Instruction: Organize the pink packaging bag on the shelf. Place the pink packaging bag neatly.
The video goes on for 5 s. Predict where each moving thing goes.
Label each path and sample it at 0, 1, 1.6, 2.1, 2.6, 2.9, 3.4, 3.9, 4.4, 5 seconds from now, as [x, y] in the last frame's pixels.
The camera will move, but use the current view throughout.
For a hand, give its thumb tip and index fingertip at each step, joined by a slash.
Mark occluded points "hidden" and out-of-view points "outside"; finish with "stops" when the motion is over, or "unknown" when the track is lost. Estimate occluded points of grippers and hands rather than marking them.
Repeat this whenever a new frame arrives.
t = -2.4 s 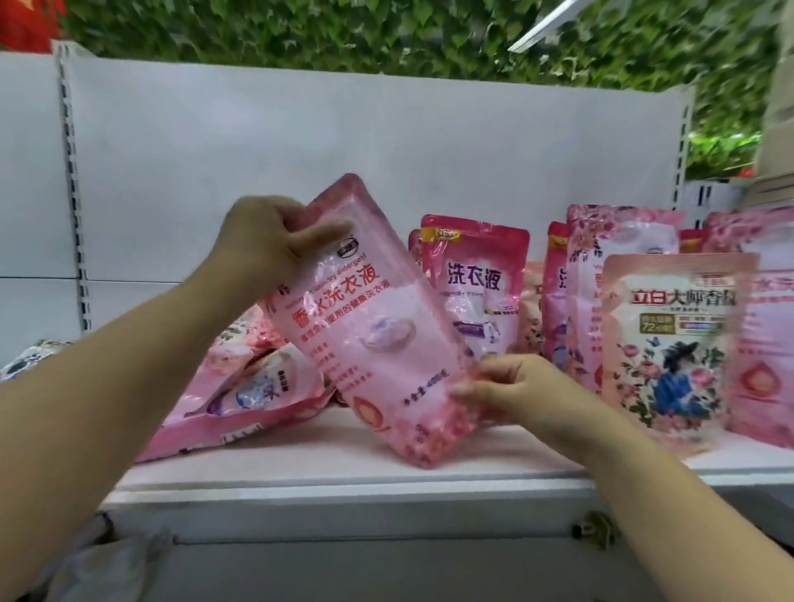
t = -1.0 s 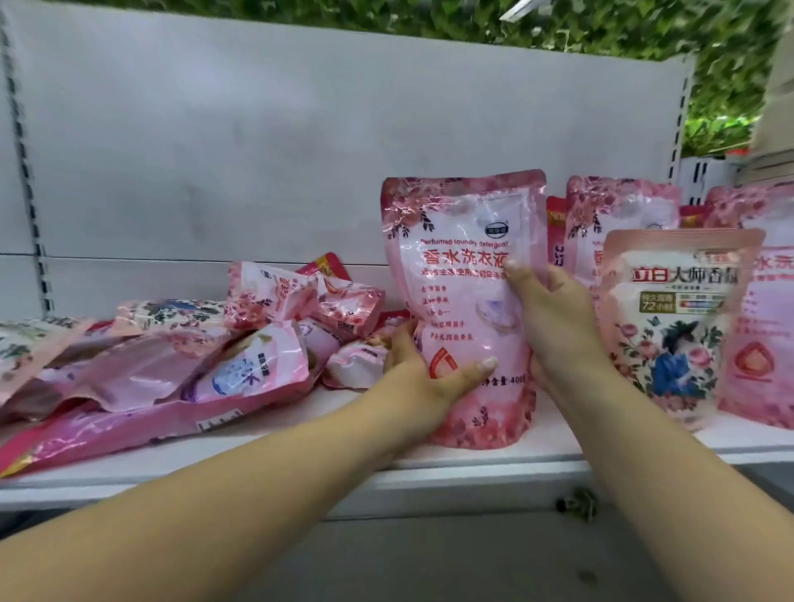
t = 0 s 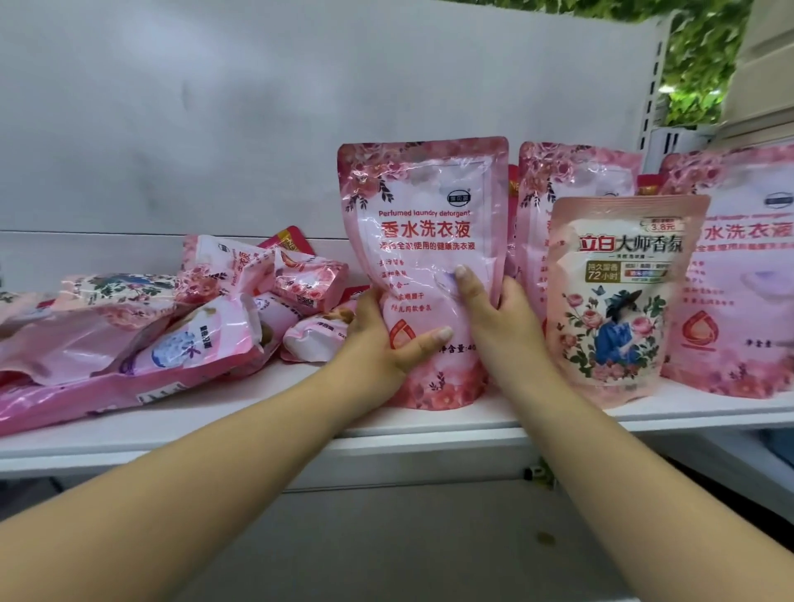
light pink floral perfumed detergent pouch: [428, 273] [384, 257] stops
magenta-topped detergent pouch with baby picture: [320, 338] [320, 338] [320, 338] [329, 339] [321, 325] [289, 305] [179, 212] [105, 181] [153, 188] [174, 178]
light pink floral perfumed detergent pouch: [263, 273] [263, 273] [156, 270] [114, 270] [114, 272] [97, 271] [16, 257] stops
left hand: [446, 328]/[394, 277] [166, 336]/[199, 322] [244, 235]/[235, 231] [223, 238]/[214, 285] [229, 242]/[225, 270] [221, 232]/[219, 244] [216, 192]/[218, 250] [205, 207]/[207, 197] [226, 210]/[231, 206] [203, 214]/[245, 207]
right hand: [456, 259]/[463, 268] [299, 223]/[345, 248] [268, 244]/[251, 248] [320, 273]/[349, 299] [321, 274]/[331, 293] [292, 257]/[290, 280] [247, 170]/[246, 151] [167, 114]/[173, 139] [199, 106]/[219, 110] [226, 150]/[237, 157]

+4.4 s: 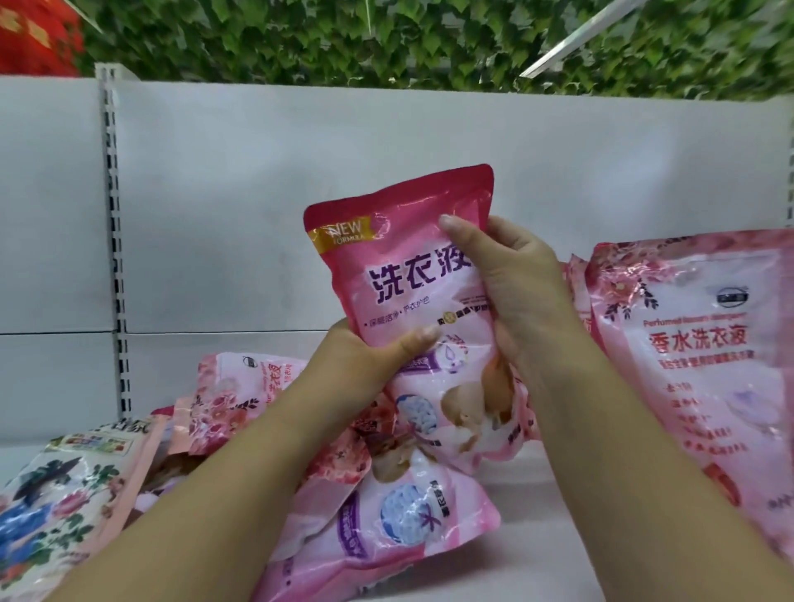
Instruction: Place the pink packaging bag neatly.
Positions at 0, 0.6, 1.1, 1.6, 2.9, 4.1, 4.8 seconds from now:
magenta-topped detergent pouch with baby picture: [428, 317] [441, 302] [466, 278] [461, 357] [448, 359] [469, 358] [454, 351]
light pink floral perfumed detergent pouch: [254, 395] [254, 395] [254, 395] [254, 395] [254, 395] [330, 403] [333, 398]
left hand: [440, 321]/[427, 313] [430, 330]/[432, 311] [438, 328]/[397, 277] [421, 383]/[388, 367] [393, 405]/[360, 354] [336, 338]/[275, 354] [314, 365]/[250, 378]
right hand: [427, 215]/[435, 217] [437, 256]/[451, 263] [447, 259]/[476, 244] [461, 334]/[472, 310] [459, 329]/[484, 347] [452, 367]/[523, 330] [446, 386]/[505, 365]

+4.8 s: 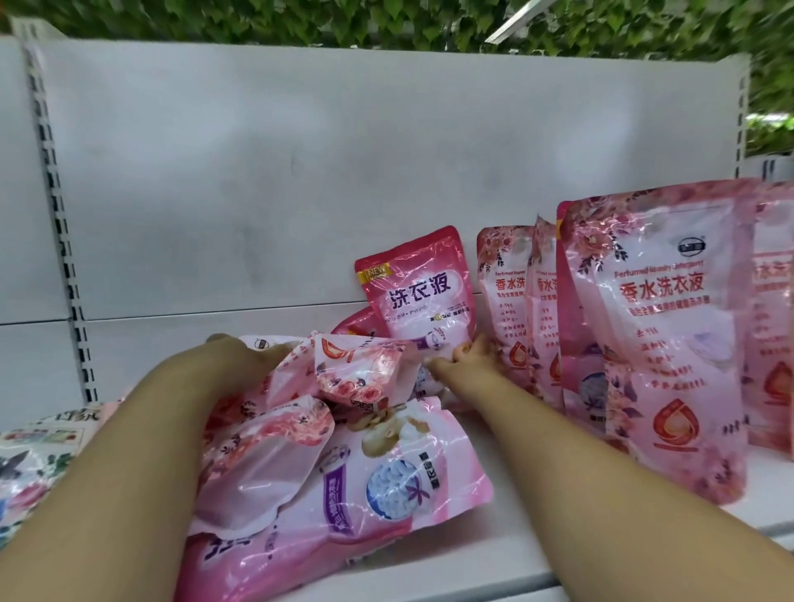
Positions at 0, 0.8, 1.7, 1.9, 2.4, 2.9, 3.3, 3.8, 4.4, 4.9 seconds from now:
magenta-topped detergent pouch with baby picture: [428, 317] [431, 324] [391, 302] stops
light pink floral perfumed detergent pouch: [310, 370] [327, 320] [354, 265] [332, 293] [317, 269] [375, 276] [380, 287] [445, 285] [467, 285] [441, 324]
left hand: [289, 339]/[223, 358] [297, 264]/[255, 221] [322, 255]/[347, 299] [328, 243]/[354, 270] [253, 210]/[282, 225] [384, 295]/[376, 291] [375, 290]/[371, 294] [410, 320]/[415, 311] [433, 366]/[438, 307] [443, 383]/[417, 413]
right hand: [423, 353]/[479, 330] [438, 282]/[468, 276] [385, 271]/[394, 300] [348, 305]/[355, 312] [324, 281]/[358, 268] [410, 237]/[408, 249] [396, 239]/[398, 255] [468, 234]/[470, 248] [478, 250]/[484, 246] [450, 283]/[451, 285]

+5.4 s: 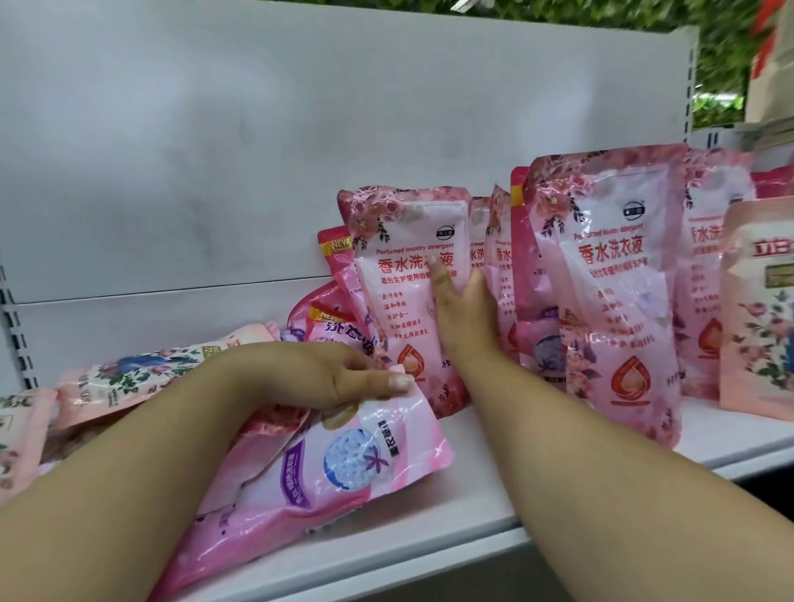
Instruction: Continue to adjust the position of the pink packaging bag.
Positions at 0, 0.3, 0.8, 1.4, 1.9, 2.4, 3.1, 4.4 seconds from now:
light pink floral perfumed detergent pouch: [416, 298] [409, 297] [365, 197] stops
magenta-topped detergent pouch with baby picture: [310, 478] [298, 470] [302, 413] [407, 316] [542, 184] [439, 163] [437, 340] [452, 311]
left hand: [423, 388]/[356, 408] [395, 362]/[352, 380] [382, 275]/[341, 296] [364, 252]/[385, 306] [406, 282]/[445, 361] [332, 118]/[309, 135] [384, 94]/[355, 95] [297, 431]/[258, 342]
right hand: [431, 254]/[446, 273] [439, 248]/[452, 255] [465, 271]/[405, 301] [444, 184]/[455, 194] outside/[652, 8] [736, 67]/[759, 76] [456, 263]/[447, 283] [460, 368]/[478, 305]

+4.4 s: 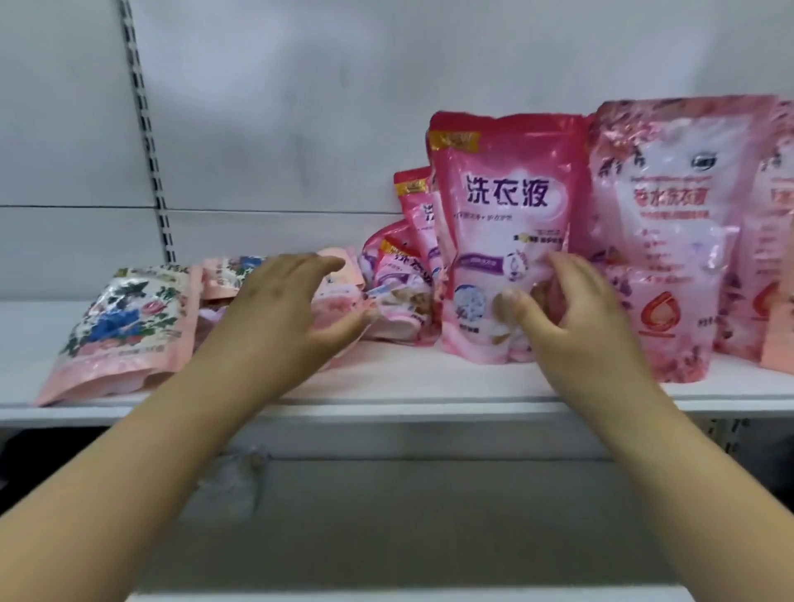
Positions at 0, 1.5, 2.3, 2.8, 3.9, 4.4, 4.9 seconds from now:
magenta-topped detergent pouch with baby picture: [422, 230] [422, 230] [422, 230] [422, 230] [422, 230] [365, 223] [395, 199]
light pink floral perfumed detergent pouch: [333, 317] [393, 347] [360, 230] [280, 75] [227, 180] [223, 182] [225, 187]
peach pouch with lady in blue and roses: [254, 273] [249, 290] [290, 321] [279, 334] stops
magenta-topped detergent pouch with baby picture: [399, 298] [399, 298] [399, 298] [399, 298] [394, 311] [357, 301] [357, 301]
left hand: [372, 306]/[348, 242] [286, 348]/[251, 274] [310, 365]/[297, 318] [272, 154]/[314, 188] [250, 209]/[243, 212] stops
right hand: [505, 280]/[531, 235] [412, 280]/[421, 221] [352, 258]/[374, 212] [312, 151]/[324, 131] [341, 251]/[348, 248] [337, 241]/[367, 244] [423, 217]/[436, 211]

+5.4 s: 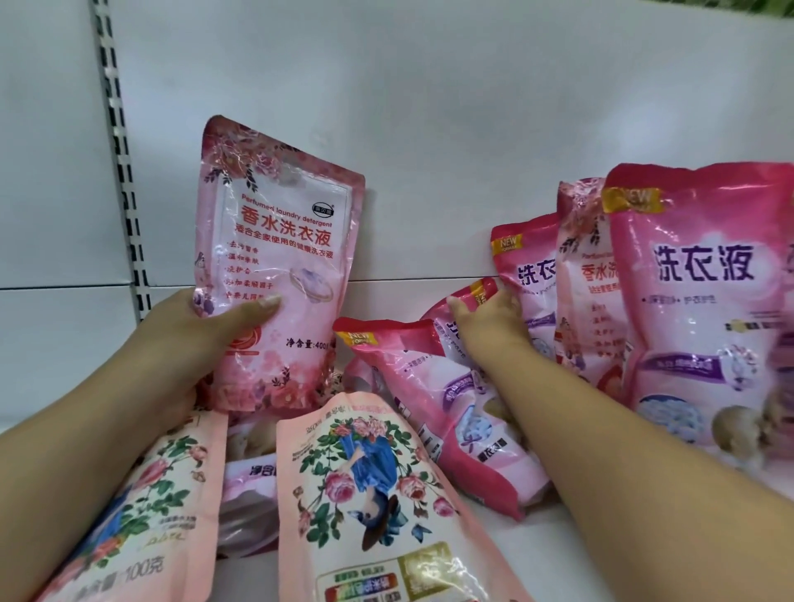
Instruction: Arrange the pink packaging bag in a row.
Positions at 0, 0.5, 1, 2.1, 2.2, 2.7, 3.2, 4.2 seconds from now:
light pink floral perfumed detergent pouch: [275, 267] [276, 270] [277, 274] [263, 267] [265, 265] [267, 270] [215, 217] [258, 233]
magenta-topped detergent pouch with baby picture: [462, 329] [474, 335] [436, 282] [365, 304] stops
magenta-topped detergent pouch with baby picture: [453, 416] [453, 416] [453, 416] [483, 442] [482, 432] [434, 329] [423, 328] [444, 331]
left hand: [287, 300]/[280, 299] [285, 302]/[283, 302] [284, 297]/[278, 300] [272, 289]/[266, 289] [274, 289]/[268, 289] [269, 283]/[261, 292] [237, 242]/[226, 248] [265, 263]/[249, 271]
right hand: [455, 294]/[504, 288] [482, 300]/[486, 301] [425, 220]/[442, 222] [412, 345]/[443, 359] [416, 333]/[453, 343] [462, 228]/[465, 256] [424, 234]/[447, 258] [478, 248]/[484, 261]

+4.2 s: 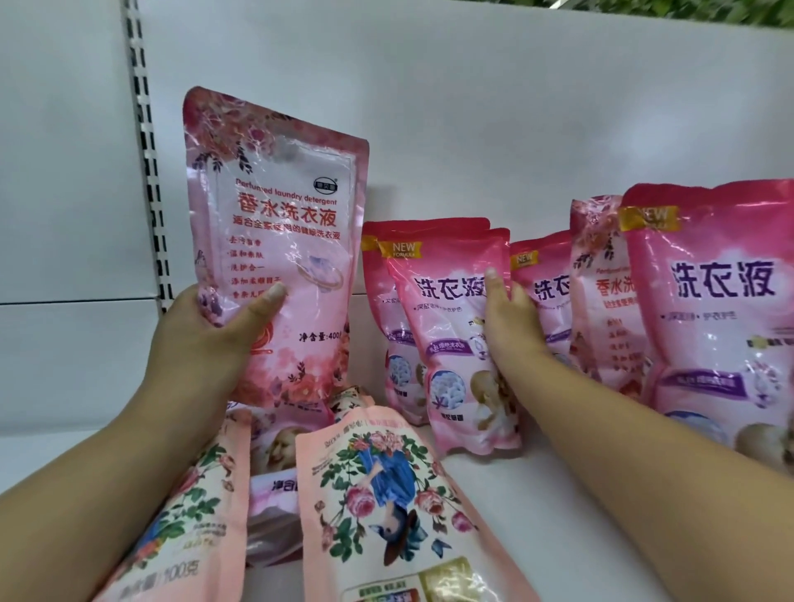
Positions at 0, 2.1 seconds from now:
magenta-topped detergent pouch with baby picture: [551, 304] [553, 273]
right hand: [490, 260]/[496, 272] [547, 270]/[545, 273]

